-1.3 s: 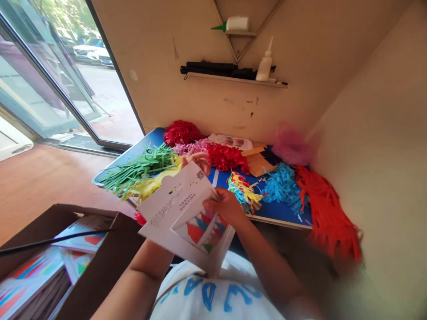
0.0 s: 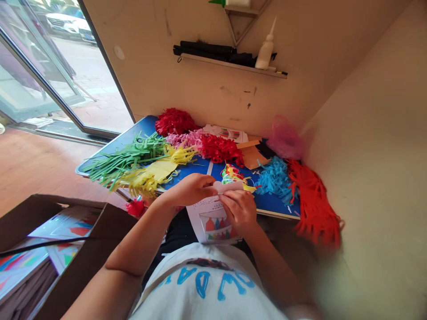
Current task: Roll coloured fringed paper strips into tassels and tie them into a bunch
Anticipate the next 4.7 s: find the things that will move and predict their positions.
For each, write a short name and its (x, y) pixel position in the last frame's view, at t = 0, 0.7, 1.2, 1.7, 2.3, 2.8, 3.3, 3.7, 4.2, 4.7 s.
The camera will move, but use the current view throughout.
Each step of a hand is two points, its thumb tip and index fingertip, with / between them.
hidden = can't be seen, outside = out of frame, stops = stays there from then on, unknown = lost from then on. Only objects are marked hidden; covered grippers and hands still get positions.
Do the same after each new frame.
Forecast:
white printed packaging sleeve: (213, 216) (223, 221) (220, 225) (230, 220) (237, 217) (225, 222) (222, 225) (205, 241) (204, 219) (205, 183)
left hand: (217, 194)/(211, 194) (215, 210)/(215, 210) (209, 244)/(228, 232) (209, 215)/(211, 211) (224, 221)/(220, 196) (216, 220)/(214, 217) (197, 217)/(195, 208) (163, 248)/(165, 242) (164, 247)/(167, 246) (187, 228)/(180, 215)
right hand: (224, 202)/(217, 198) (247, 211)/(230, 199) (234, 219)/(233, 214) (246, 215)/(245, 214) (266, 211)/(263, 212) unknown

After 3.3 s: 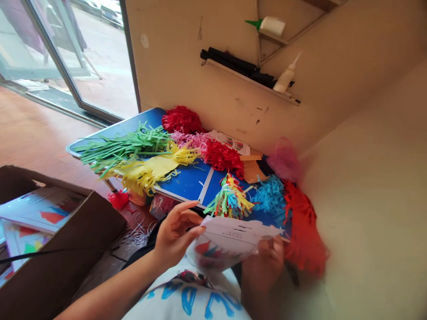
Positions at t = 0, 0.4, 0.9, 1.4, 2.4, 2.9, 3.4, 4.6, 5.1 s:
white printed packaging sleeve: (228, 242) (213, 258) (214, 233) (215, 191) (217, 148) (225, 153) (214, 245) (231, 225) (225, 221)
left hand: (203, 228)/(201, 217) (166, 260)/(171, 254) (169, 259)/(173, 259) (190, 238)/(185, 222) (201, 235)/(199, 235) (202, 227)/(191, 208) (203, 237)/(190, 242) (216, 200)/(214, 207) (206, 194)/(211, 194)

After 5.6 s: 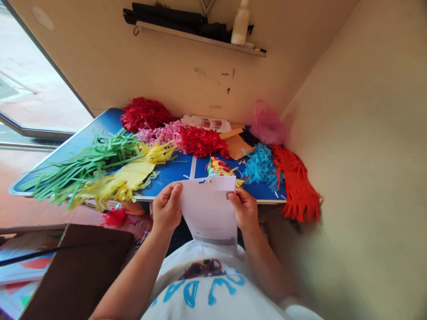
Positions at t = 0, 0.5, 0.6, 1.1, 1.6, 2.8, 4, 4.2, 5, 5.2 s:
white printed packaging sleeve: (209, 210) (212, 210) (213, 209) (225, 199) (217, 204) (211, 216) (215, 219) (216, 222) (238, 242) (233, 246)
tan folded cardboard insert: (237, 144) (237, 144) (237, 144) (237, 144) (237, 144) (237, 144) (237, 144) (239, 150) (260, 201) (262, 223)
left hand: (179, 185)/(184, 190) (182, 185)/(186, 187) (184, 187)/(189, 181) (197, 205)/(201, 196) (190, 206)/(194, 192) (200, 197)/(198, 199) (206, 211)/(205, 219) (204, 217)/(205, 223) (218, 233)/(223, 233) (211, 236)/(219, 236)
right hand: (229, 194)/(226, 197) (231, 186)/(227, 192) (234, 183)/(233, 193) (260, 180)/(254, 179) (251, 185)/(245, 184) (221, 195)/(225, 206) (237, 124)/(239, 121) unknown

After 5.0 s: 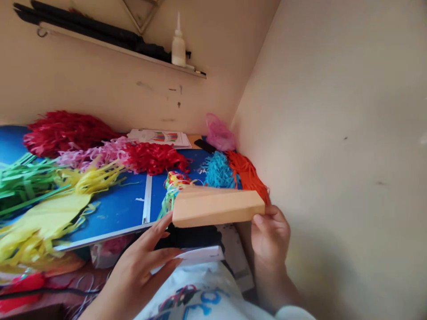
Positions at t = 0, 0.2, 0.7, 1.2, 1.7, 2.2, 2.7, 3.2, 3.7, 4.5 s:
white printed packaging sleeve: (199, 256) (195, 262) (188, 254) (187, 250) (177, 266) (205, 259) (193, 257) (185, 266) (182, 265) (190, 260)
tan folded cardboard insert: (218, 207) (222, 228) (208, 230) (192, 220) (200, 209) (214, 236) (210, 235) (208, 236) (210, 238) (211, 244)
left hand: (176, 256)/(183, 252) (169, 262)/(179, 258) (170, 252)/(180, 249) (153, 253)/(156, 254) (134, 260)/(145, 262) (189, 250)/(196, 250) (174, 252)/(178, 256) (164, 266)/(174, 261) (164, 263)/(175, 258) (175, 259)/(186, 255)
right hand: (256, 215)/(260, 214) (248, 226)/(251, 224) (235, 223)/(237, 217) (224, 225)/(214, 224) (233, 208)/(230, 205) (216, 228)/(211, 228) (216, 216)/(211, 209) (212, 214)/(210, 210) (212, 217)/(209, 213) (184, 230)/(186, 233)

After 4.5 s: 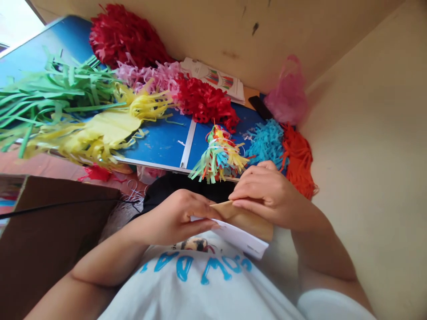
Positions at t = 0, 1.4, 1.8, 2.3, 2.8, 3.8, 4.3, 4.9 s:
white printed packaging sleeve: (235, 237) (241, 227) (240, 226) (232, 214) (242, 220) (247, 216) (259, 200) (251, 200)
tan folded cardboard insert: (246, 220) (232, 202) (231, 200) (237, 185) (234, 192) (235, 180) (246, 159) (245, 163)
left hand: (218, 226)/(229, 227) (226, 219)/(235, 222) (225, 217)/(233, 220) (221, 204)/(225, 208) (229, 209)/(233, 213) (235, 206)/(230, 205) (227, 190)/(215, 200) (229, 193)/(215, 205)
right hand: (233, 201)/(232, 203) (240, 197)/(237, 198) (239, 197)/(234, 195) (270, 190)/(269, 190) (254, 188)/(245, 184) (260, 198)/(280, 172) (261, 215)/(257, 212) (242, 197)/(238, 198)

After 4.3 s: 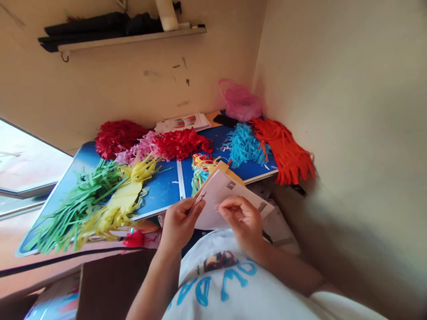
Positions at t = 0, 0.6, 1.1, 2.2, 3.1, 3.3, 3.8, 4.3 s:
white printed packaging sleeve: (228, 197) (228, 200) (226, 200) (216, 214) (144, 193) (160, 191) (155, 188) (160, 185)
tan folded cardboard insert: (219, 170) (222, 173) (222, 172) (218, 187) (190, 181) (184, 180) stops
multicoloured tassel bunch: (203, 172) (203, 172) (203, 172) (203, 172) (203, 172) (203, 172) (203, 172) (203, 184)
left hand: (202, 202)/(201, 214) (206, 204)/(202, 219) (205, 205)/(204, 217) (199, 211)/(191, 219) unknown
right hand: (225, 208)/(225, 208) (215, 202)/(217, 204) (213, 201)/(215, 203) (226, 210)/(233, 203) (177, 198)/(169, 201) (176, 200)/(175, 199) (189, 177)/(193, 158) (197, 187)/(196, 172)

